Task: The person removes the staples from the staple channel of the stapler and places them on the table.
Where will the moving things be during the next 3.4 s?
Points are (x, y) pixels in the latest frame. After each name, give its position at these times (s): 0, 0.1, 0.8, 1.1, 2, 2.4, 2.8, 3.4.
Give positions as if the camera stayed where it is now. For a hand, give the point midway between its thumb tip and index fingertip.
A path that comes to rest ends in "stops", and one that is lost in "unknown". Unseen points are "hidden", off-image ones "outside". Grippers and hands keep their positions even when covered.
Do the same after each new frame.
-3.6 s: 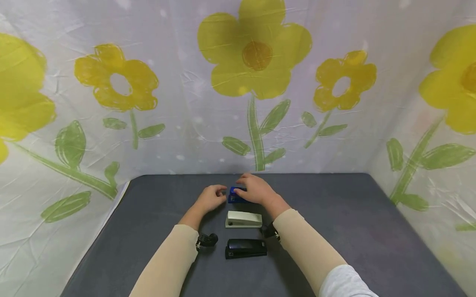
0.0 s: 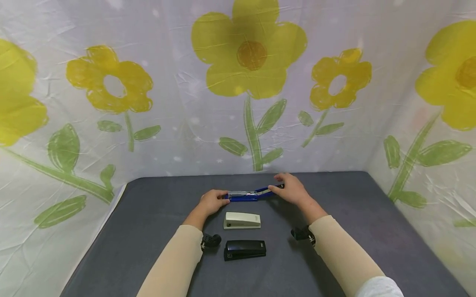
silver staple strip: hidden hidden (243, 193) (243, 193) (243, 192) (242, 192) (243, 189) (258, 178)
right hand: (267, 183) (263, 181) (243, 192) (243, 194) (240, 190) (240, 189) (243, 186) (258, 178)

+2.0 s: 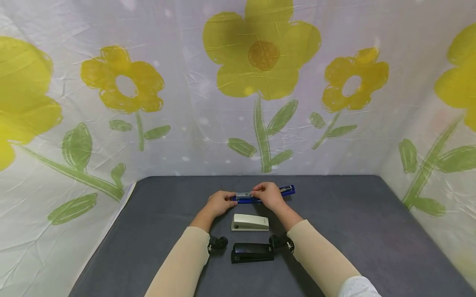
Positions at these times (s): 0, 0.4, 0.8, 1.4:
silver staple strip: (251, 194) (251, 194) (251, 190) (267, 179)
right hand: (248, 192) (248, 191) (251, 188) (267, 180)

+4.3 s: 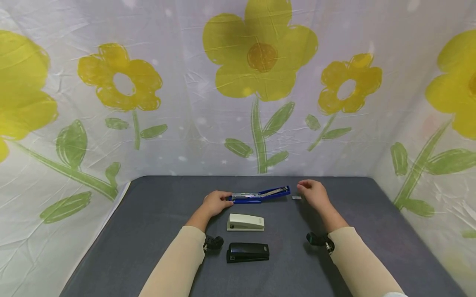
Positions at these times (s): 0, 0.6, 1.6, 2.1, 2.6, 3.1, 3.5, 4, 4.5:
blue stapler: (255, 198) (255, 198) (247, 200) (240, 200) (241, 201) (241, 201) (249, 199) (253, 199) (255, 198)
silver staple strip: (238, 195) (238, 195) (238, 195) (237, 195) (236, 195) (236, 195) (241, 186) (257, 176) (278, 174)
right hand: (293, 185) (271, 175) (239, 190) (237, 196) (235, 194) (234, 191) (239, 185) (255, 176) (277, 174)

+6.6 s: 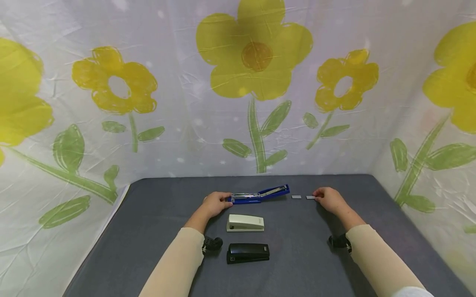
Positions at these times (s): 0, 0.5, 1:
left hand: (228, 197) (224, 194) (223, 207)
right hand: (310, 196) (306, 186) (275, 185)

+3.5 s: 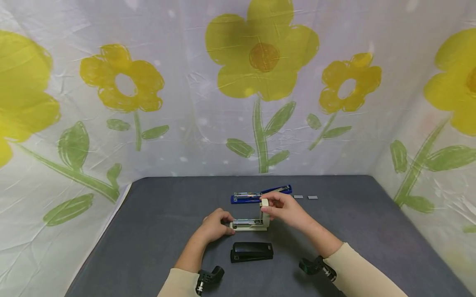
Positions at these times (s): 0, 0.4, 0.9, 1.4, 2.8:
right hand: (257, 204) (271, 204) (285, 207) (290, 215) (252, 220)

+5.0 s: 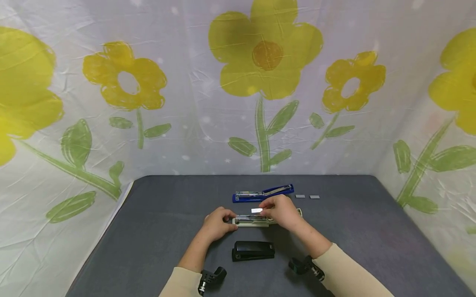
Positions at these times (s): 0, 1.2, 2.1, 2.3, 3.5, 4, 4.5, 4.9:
silver staple strip: (257, 210) (301, 206) (306, 222) stops
right hand: (256, 210) (299, 206) (305, 221) (304, 222) (290, 198) (264, 199) (246, 211) (243, 219)

